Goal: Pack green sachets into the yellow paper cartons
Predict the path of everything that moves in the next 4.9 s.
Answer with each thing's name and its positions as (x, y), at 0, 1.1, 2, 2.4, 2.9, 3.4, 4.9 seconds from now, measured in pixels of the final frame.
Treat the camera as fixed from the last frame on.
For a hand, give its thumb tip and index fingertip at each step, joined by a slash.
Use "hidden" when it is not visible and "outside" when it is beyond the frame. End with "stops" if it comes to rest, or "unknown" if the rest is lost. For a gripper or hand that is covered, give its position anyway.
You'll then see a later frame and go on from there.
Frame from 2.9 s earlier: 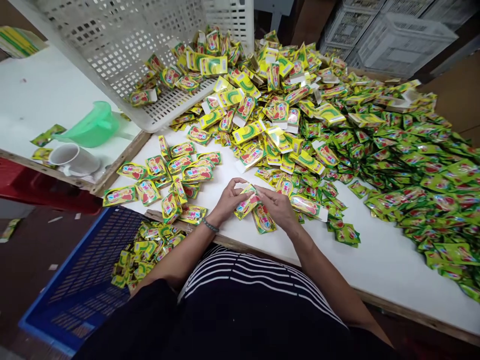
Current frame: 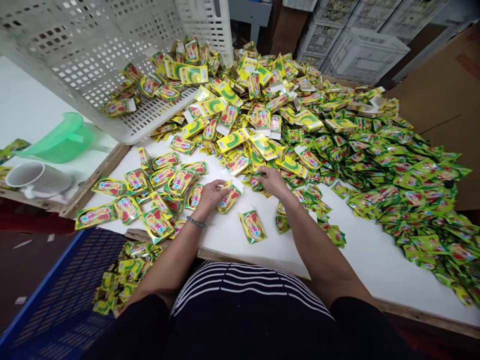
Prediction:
yellow paper carton: (229, 197) (236, 208) (233, 204) (232, 205) (236, 212) (237, 209) (239, 193)
green sachet: hidden (254, 187) (244, 191) (242, 193) hidden hidden hidden
yellow-green sachet: hidden hidden (258, 189) (258, 189) (249, 196) (250, 192) hidden
left hand: (234, 190)/(228, 187) (245, 199)/(243, 192) (240, 196)/(235, 193) (239, 196)/(234, 194) (246, 206)/(245, 197) (246, 204)/(247, 194) (241, 189)/(234, 175)

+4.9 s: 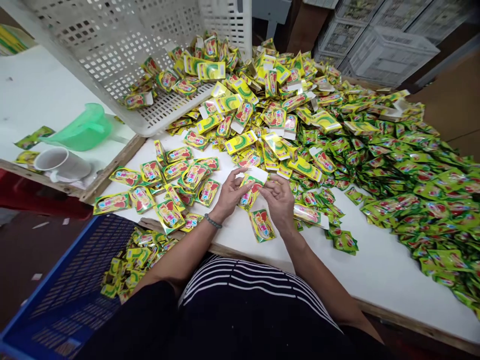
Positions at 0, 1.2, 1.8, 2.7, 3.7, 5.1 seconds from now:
yellow paper carton: (251, 189) (251, 196) (251, 199) (249, 204) (249, 203) (250, 191)
left hand: (254, 185)/(247, 171) (255, 191)/(251, 182) (257, 192)/(253, 185) (254, 197)/(253, 187) (255, 195)/(251, 185) (252, 199)/(239, 177)
right hand: (257, 188)/(263, 175) (261, 188)/(261, 185) (258, 194)/(257, 185) (263, 198)/(263, 198) (263, 194)/(262, 190) (256, 206)/(259, 190)

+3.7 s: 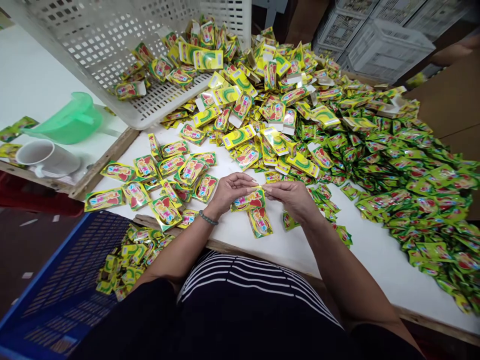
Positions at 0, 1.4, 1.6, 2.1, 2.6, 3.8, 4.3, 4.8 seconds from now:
yellow paper carton: (205, 187) (205, 187) (205, 187) (205, 187) (205, 187) (205, 187) (184, 180) (187, 185)
yellow paper carton: (248, 199) (249, 187) (212, 170) (204, 162) stops
bunch of yellow paper cartons: (165, 178) (165, 178) (165, 178) (162, 181) (156, 187) (156, 180) (164, 179) (163, 180)
left hand: (255, 191)/(251, 181) (252, 195)/(239, 172) (219, 177)/(205, 158) (200, 199)/(195, 167) (145, 202)/(129, 192) (174, 190)/(165, 175) (167, 151)/(151, 132) (166, 154)/(168, 142)
right hand: (264, 190)/(262, 186) (256, 203)/(259, 186) (254, 203)/(256, 184) (268, 218)/(265, 208) (281, 229)/(277, 221) (258, 215)/(254, 204) (194, 184)/(185, 170) (192, 193)/(196, 180)

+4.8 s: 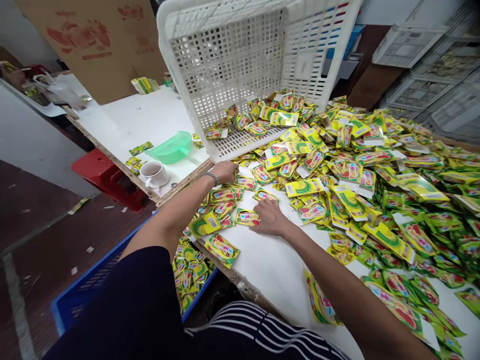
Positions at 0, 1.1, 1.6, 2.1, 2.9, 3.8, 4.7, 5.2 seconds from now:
yellow paper carton: (247, 217) (222, 224) (222, 224) hidden hidden hidden hidden hidden
yellow paper carton: (262, 174) (262, 174) (262, 174) (262, 174) (262, 174) (283, 236) (332, 253) (339, 254)
bunch of yellow paper cartons: (220, 203) (200, 212) (208, 204) (185, 222) hidden hidden hidden hidden
bunch of yellow paper cartons: hidden hidden hidden hidden (196, 213) (202, 205) stops
yellow-green sachet: hidden hidden hidden hidden hidden (348, 246) (381, 263) (379, 259)
left hand: (237, 184)/(239, 173) (184, 232)/(180, 200) (216, 187)/(212, 177) (187, 226)/(189, 217) (220, 206)/(217, 182) (295, 249)/(283, 224) (363, 265)/(341, 249) (370, 264)/(348, 247)
right hand: (251, 227)/(255, 214) (222, 261)/(225, 232) unknown

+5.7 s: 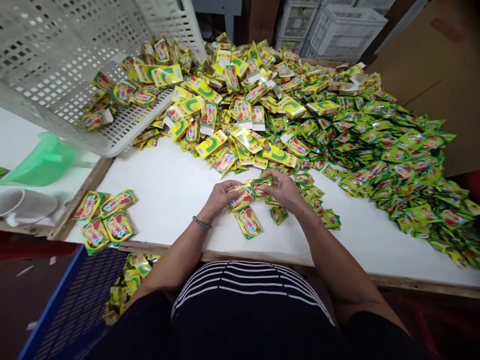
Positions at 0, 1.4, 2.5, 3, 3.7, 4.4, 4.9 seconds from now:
yellow paper carton: (241, 198) (242, 189) (240, 200) (239, 200) (210, 199) (182, 199) (182, 199)
yellow paper carton: (287, 203) (287, 203) (287, 203) (287, 203) (287, 203) (235, 186) (229, 187)
left hand: (247, 190)/(244, 186) (241, 184)/(237, 173) (244, 190)/(241, 181) (245, 189)/(244, 183) (226, 188)/(220, 182) (237, 197)/(231, 183) (228, 196)/(228, 185)

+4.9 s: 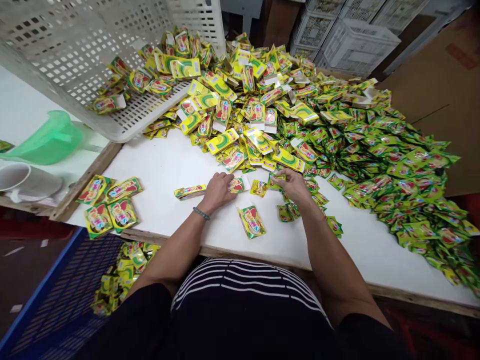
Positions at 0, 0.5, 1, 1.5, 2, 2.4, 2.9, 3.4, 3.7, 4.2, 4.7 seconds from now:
yellow paper carton: (235, 185) (236, 190) (244, 190) (247, 191) (242, 196) (240, 191) (244, 194) (242, 199) (241, 200) (204, 180) (204, 180)
yellow paper carton: (251, 221) (251, 221) (251, 221) (251, 221) (251, 221) (251, 221) (251, 221) (251, 221) (251, 221) (251, 221) (260, 201)
green sachet: (270, 178) (267, 183) (263, 182) (260, 182) hidden hidden hidden hidden hidden hidden hidden
green sachet: hidden hidden hidden hidden hidden hidden hidden hidden (288, 212) (284, 212) (277, 195)
left hand: (234, 194)/(234, 183) (236, 198)/(238, 185) (244, 198)/(246, 182) (255, 198)/(249, 186) (253, 192)/(247, 184) (250, 186)/(244, 175) (251, 188)/(241, 175) (251, 187)/(248, 179) (251, 190)/(247, 175) (259, 219)/(248, 199) (259, 214)/(254, 195)

